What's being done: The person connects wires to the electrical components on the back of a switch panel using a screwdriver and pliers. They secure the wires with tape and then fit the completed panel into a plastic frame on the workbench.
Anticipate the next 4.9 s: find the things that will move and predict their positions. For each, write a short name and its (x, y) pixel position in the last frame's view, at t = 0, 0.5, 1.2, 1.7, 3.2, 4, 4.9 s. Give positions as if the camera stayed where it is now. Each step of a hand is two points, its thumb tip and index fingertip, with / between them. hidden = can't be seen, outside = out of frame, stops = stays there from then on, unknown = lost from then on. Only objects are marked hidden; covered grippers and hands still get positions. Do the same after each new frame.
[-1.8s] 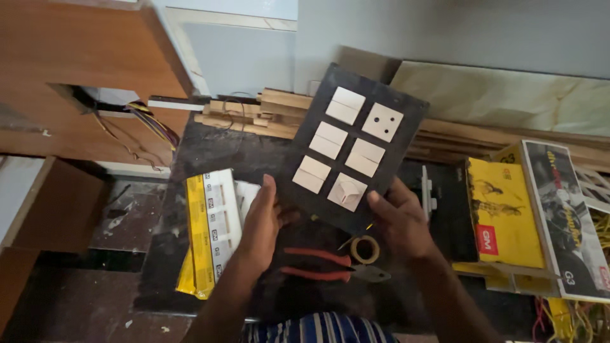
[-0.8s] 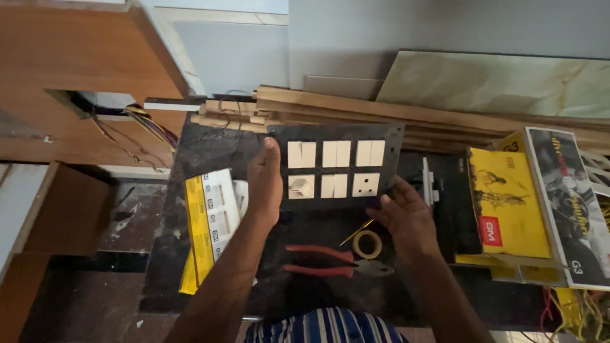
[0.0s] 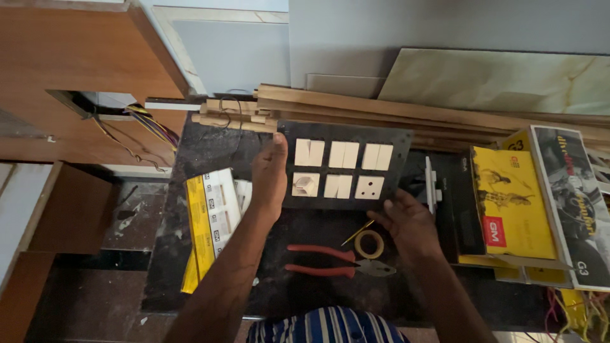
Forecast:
black switch panel with white switches and red wire: (342, 168) (335, 161) (305, 180) (309, 191) (336, 195) (345, 198) (345, 195)
small yellow screwdriver: (360, 231) (360, 231) (360, 231) (359, 227) (384, 169) (380, 169) hidden
left hand: (279, 140)/(293, 160) (270, 130)/(276, 124) (266, 145)/(292, 138) (307, 147)/(308, 143) (304, 188)/(286, 170) (302, 176)/(299, 173) (310, 177)/(301, 173)
right hand: (388, 201)/(382, 188) (394, 201)/(389, 187) (367, 217)/(371, 199) (379, 238)/(371, 220) (383, 175)/(390, 165) (385, 167)/(385, 160) (377, 161)/(377, 153)

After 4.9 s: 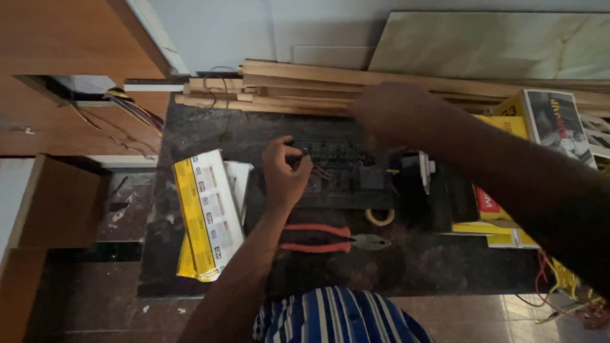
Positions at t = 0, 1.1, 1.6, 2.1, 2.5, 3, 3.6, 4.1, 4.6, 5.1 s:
black switch panel with white switches and red wire: (343, 174) (343, 165) (343, 167) (342, 165) stops
left hand: (306, 158)/(296, 154) (303, 154)/(294, 154) (303, 153)/(295, 153) (302, 154)/(295, 152) (304, 154)/(295, 151) (304, 155)/(295, 151) (301, 152)/(290, 143) (302, 153)/(294, 150) stops
right hand: (374, 137)/(374, 129) (371, 130)/(377, 119) (371, 124)/(380, 118) (373, 130)/(386, 120) (361, 129)/(364, 119) (362, 133)/(360, 127) (349, 126)/(349, 121) (348, 127)/(347, 118) (353, 125)/(354, 118) (345, 128)/(346, 110)

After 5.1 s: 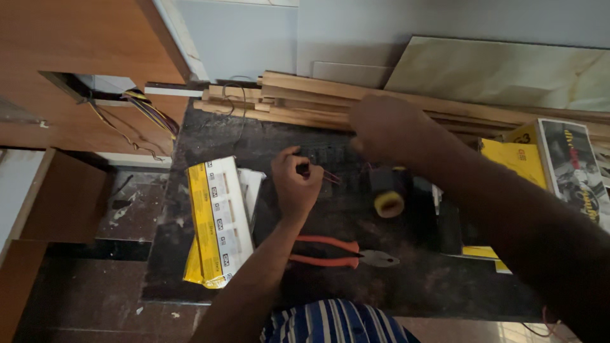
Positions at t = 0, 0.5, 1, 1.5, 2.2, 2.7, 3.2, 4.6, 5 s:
left hand: (313, 165)/(305, 163) (315, 164)/(305, 159) (310, 163)/(304, 160) (308, 159)/(301, 151) (308, 161)/(302, 160) (316, 162)/(307, 142) (332, 166)/(327, 150) stops
right hand: (359, 145)/(360, 128) (358, 145)/(362, 127) (357, 141)/(363, 131) (353, 137)/(368, 121) (353, 134)/(359, 125) (357, 137)/(358, 130) (362, 138)/(366, 129) (359, 141)/(363, 131) (353, 137)/(354, 126)

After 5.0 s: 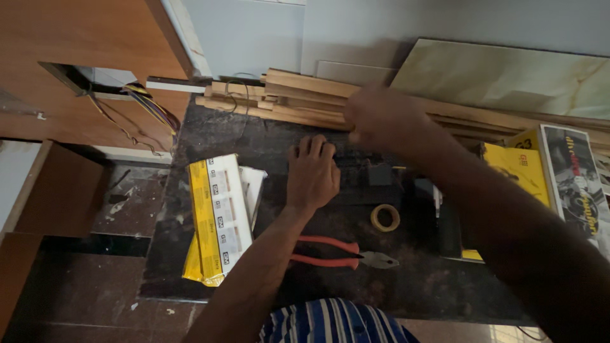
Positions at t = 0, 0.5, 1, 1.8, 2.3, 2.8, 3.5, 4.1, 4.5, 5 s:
left hand: (334, 162)/(330, 150) (335, 157)/(332, 145) (331, 160)/(328, 150) (331, 163)/(329, 150) (332, 161)/(330, 150) (331, 165)/(331, 154) (329, 167)/(328, 161) (330, 161)/(314, 135) (335, 157)/(315, 140) (334, 156)/(318, 140)
right hand: (360, 134)/(361, 124) (355, 126)/(366, 120) (348, 124)/(351, 112) (344, 137)/(348, 130) (347, 133)/(350, 124) (349, 133)/(359, 124) (355, 134)/(359, 124) (352, 128)/(355, 117) (358, 132)/(361, 123) (345, 140)/(350, 127)

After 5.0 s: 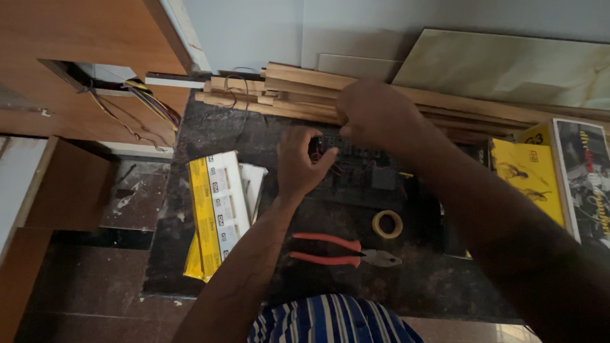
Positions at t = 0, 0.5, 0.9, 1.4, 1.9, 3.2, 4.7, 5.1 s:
left hand: (335, 150)/(319, 134) (327, 150)/(320, 132) (326, 150)/(324, 140) (328, 151)/(326, 135) (322, 146)/(310, 143) (309, 149)/(304, 152) (329, 236)/(338, 243) (338, 263)/(349, 268)
right hand: (346, 135)/(351, 120) (327, 141)/(321, 135) (321, 138)/(320, 130) (325, 127)/(328, 119) (338, 131)/(342, 112) (340, 126)/(337, 117) (337, 132)/(337, 112) (344, 121)/(347, 112)

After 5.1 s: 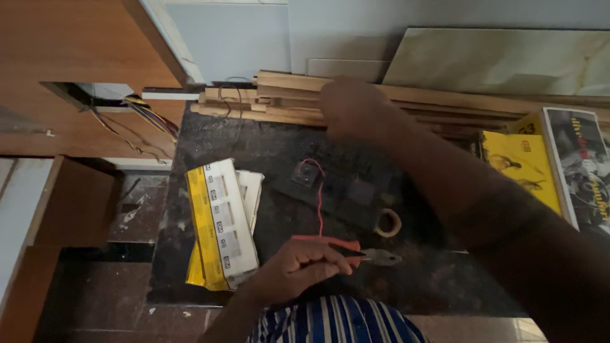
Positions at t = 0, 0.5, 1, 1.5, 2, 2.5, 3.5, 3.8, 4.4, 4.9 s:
small yellow screwdriver: hidden hidden (352, 183) (364, 173) (367, 169) (369, 167) hidden hidden hidden hidden
left hand: (337, 264)/(348, 269) (271, 162)/(248, 142) (327, 200)/(300, 166) (336, 194)/(306, 187) (340, 191)/(310, 185) (340, 190)/(310, 185) (339, 187)/(332, 179) stops
right hand: (336, 126)/(339, 117) (351, 153)/(350, 142) (357, 178)/(362, 168) (369, 172)/(371, 163) (373, 172)/(378, 165) (376, 169)/(381, 161) (371, 175)/(370, 170) (375, 171)/(376, 167) (364, 177)/(369, 164) (373, 172)/(376, 168)

